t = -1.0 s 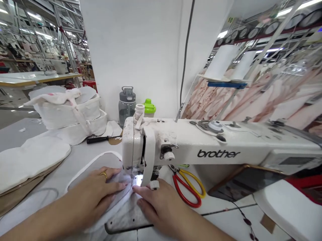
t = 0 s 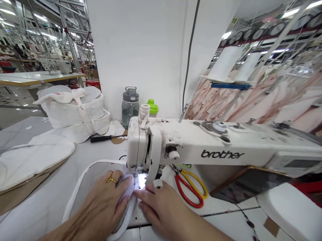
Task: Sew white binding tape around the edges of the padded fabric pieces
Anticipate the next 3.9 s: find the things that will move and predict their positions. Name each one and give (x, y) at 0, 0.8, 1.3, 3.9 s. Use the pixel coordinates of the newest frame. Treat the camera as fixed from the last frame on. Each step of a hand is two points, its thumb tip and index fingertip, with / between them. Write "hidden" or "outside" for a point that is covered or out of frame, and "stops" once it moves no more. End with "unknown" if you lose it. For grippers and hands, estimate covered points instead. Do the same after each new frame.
grey template panel with red marks: (101, 193) (107, 185) (110, 175) (112, 205)
white padded fabric piece: (101, 197) (106, 188) (109, 179) (114, 207)
left hand: (126, 191)/(131, 185) (122, 196)/(132, 187) (123, 189)/(131, 194) (128, 210)/(134, 190)
right hand: (141, 204)/(134, 195) (141, 203)/(136, 197) (141, 204)/(135, 196) (150, 206)/(140, 202)

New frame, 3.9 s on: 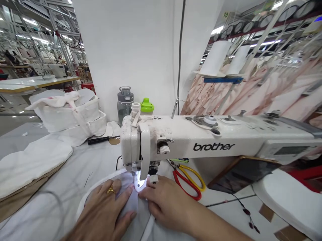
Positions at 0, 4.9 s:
grey template panel with red marks: (112, 204) (108, 177)
white padded fabric piece: (113, 206) (107, 180)
right hand: (149, 202)/(140, 199) (141, 196)/(136, 191)

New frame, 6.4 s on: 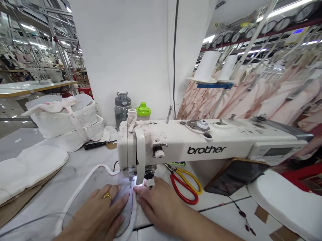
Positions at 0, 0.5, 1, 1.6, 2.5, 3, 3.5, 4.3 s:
grey template panel with red marks: (100, 201) (100, 192) (100, 186) (99, 186) (97, 202) (98, 207) (102, 205) (101, 212)
white padded fabric piece: (99, 204) (101, 195) (100, 189) (99, 190) (97, 204) (98, 209) (102, 209) (102, 211)
left hand: (116, 212)/(129, 197) (119, 195)/(129, 187) (121, 194)/(130, 193) (123, 189)/(128, 186) (119, 194)/(127, 189) (118, 201)/(128, 191) (121, 194)/(127, 185) (121, 195)/(126, 182)
right hand: (139, 198)/(135, 195) (137, 206)/(135, 204) (139, 201)/(134, 197) (137, 203)/(132, 197) (137, 202)/(133, 199) (138, 204)/(133, 201) (139, 197)/(136, 196) (138, 205)/(133, 199)

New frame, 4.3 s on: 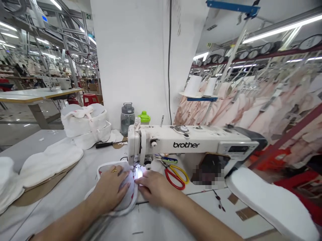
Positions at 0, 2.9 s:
grey template panel with red marks: (115, 187) (86, 176)
white padded fabric piece: (114, 191) outside
left hand: (127, 181)/(131, 173) (105, 203)/(103, 211)
right hand: (140, 188)/(136, 185) outside

